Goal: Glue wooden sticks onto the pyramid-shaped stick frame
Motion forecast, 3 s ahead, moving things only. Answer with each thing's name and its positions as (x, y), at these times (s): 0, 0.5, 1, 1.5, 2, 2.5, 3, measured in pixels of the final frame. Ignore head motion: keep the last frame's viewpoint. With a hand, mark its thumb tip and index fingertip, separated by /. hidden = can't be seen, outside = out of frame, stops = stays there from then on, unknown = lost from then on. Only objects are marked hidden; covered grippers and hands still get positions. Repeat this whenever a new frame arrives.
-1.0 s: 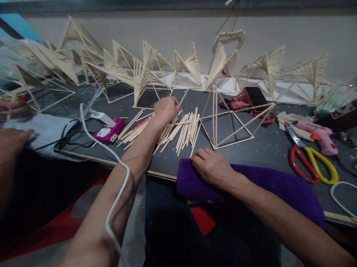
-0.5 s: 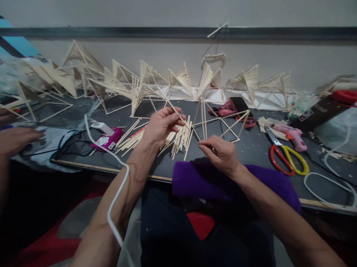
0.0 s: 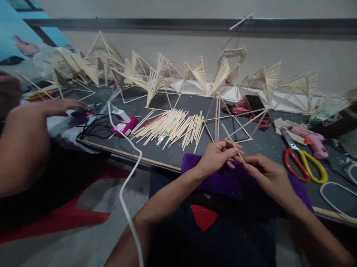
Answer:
wooden stick: (233, 144) (218, 151) (205, 149) (220, 141) (205, 143) hidden hidden
left hand: (243, 150)/(240, 149) (212, 144)/(213, 143) (198, 139)/(195, 143) (217, 128)/(213, 132) (209, 140)/(207, 138) (199, 135)/(197, 127) (188, 129)/(186, 128)
right hand: (245, 166)/(241, 163) (236, 167)/(233, 167) (243, 156)/(240, 157) (231, 157)/(228, 157) (221, 162)/(220, 164) (207, 164)/(207, 163) (199, 166)/(199, 164)

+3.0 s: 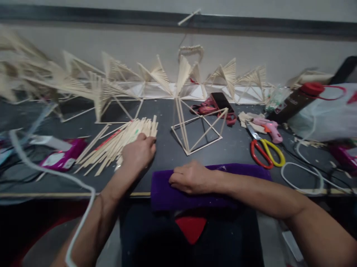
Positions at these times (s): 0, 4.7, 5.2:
left hand: (154, 143)/(153, 142) (223, 176)/(222, 178) (223, 172)/(224, 176)
right hand: (171, 186)/(172, 182) (265, 101)/(267, 101) unknown

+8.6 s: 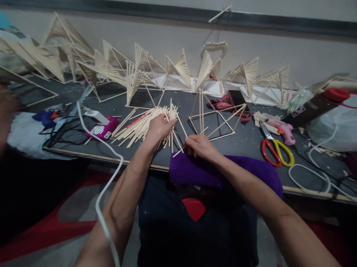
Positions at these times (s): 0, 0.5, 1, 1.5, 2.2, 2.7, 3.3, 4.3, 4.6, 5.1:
long wooden stick: (181, 126) (188, 107) (188, 103) (181, 110) (206, 90) (227, 118) (216, 107) (219, 104) (215, 107) (220, 79)
left hand: (175, 121)/(170, 119) (196, 143)/(192, 140) (176, 141)/(173, 142) (194, 118)/(194, 117) (211, 104)/(216, 107) (225, 130)/(227, 134) (217, 122)/(215, 127) (204, 123)/(198, 119) (206, 131)/(206, 127) (194, 112)/(194, 111)
right hand: (187, 140)/(187, 149) (199, 132)/(196, 141) (199, 131)/(196, 141) (197, 137)/(197, 147) (228, 119)/(229, 126) (232, 112)/(230, 115) (215, 95)/(218, 98) (224, 82)/(228, 84) (219, 91)/(220, 93) (241, 61)/(245, 60)

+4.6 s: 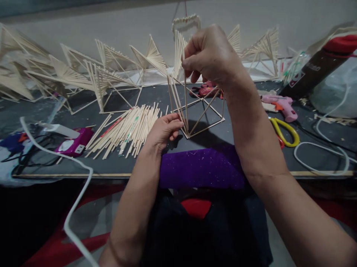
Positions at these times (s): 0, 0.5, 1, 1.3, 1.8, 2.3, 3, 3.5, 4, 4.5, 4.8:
long wooden stick: (186, 93) (176, 50) (95, 62) (161, 59) (178, 88) (180, 98) (181, 100) stops
left hand: (186, 124)/(187, 120) (159, 103)/(163, 102) (106, 54)/(137, 66) (179, 94)/(184, 105) (182, 125)/(181, 116) (188, 134)/(191, 127) (190, 133)/(190, 126) stops
right hand: (186, 69)/(186, 71) (195, 11)/(199, 8) (159, 30)/(164, 53) (150, 57)/(159, 66) (178, 84)/(178, 86) (181, 92)/(179, 96) (178, 95)/(179, 96) (180, 93)/(180, 96) (181, 91)/(177, 92) (181, 84)/(174, 75) (180, 86)/(172, 82)

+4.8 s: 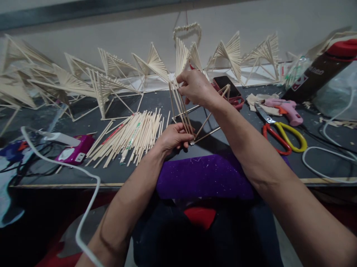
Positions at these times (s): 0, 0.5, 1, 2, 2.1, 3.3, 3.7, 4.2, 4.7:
pink hot glue gun: (287, 108) (287, 108) (287, 108) (287, 108) (287, 108) (291, 98) (282, 80) (242, 1) (212, 46)
right hand: (183, 92)/(175, 88) (181, 92)/(175, 83) (182, 93)/(174, 87) (182, 91)/(178, 90) (183, 90)/(179, 89) (294, 107)/(296, 112) unknown

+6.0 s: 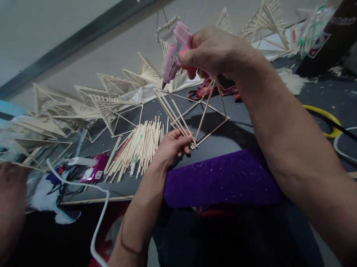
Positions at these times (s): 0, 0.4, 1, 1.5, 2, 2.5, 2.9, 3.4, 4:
pink hot glue gun: (177, 53) (176, 54) (177, 53) (177, 53) (176, 51) (175, 51) (175, 51) (175, 51) outside
right hand: (186, 65)/(189, 72) (186, 66)/(190, 72) (187, 68)/(190, 72) (188, 67)/(190, 73) (188, 67)/(190, 73) (189, 66)/(189, 73) (188, 67)/(189, 74) (188, 66)/(190, 72) outside/(216, 14)

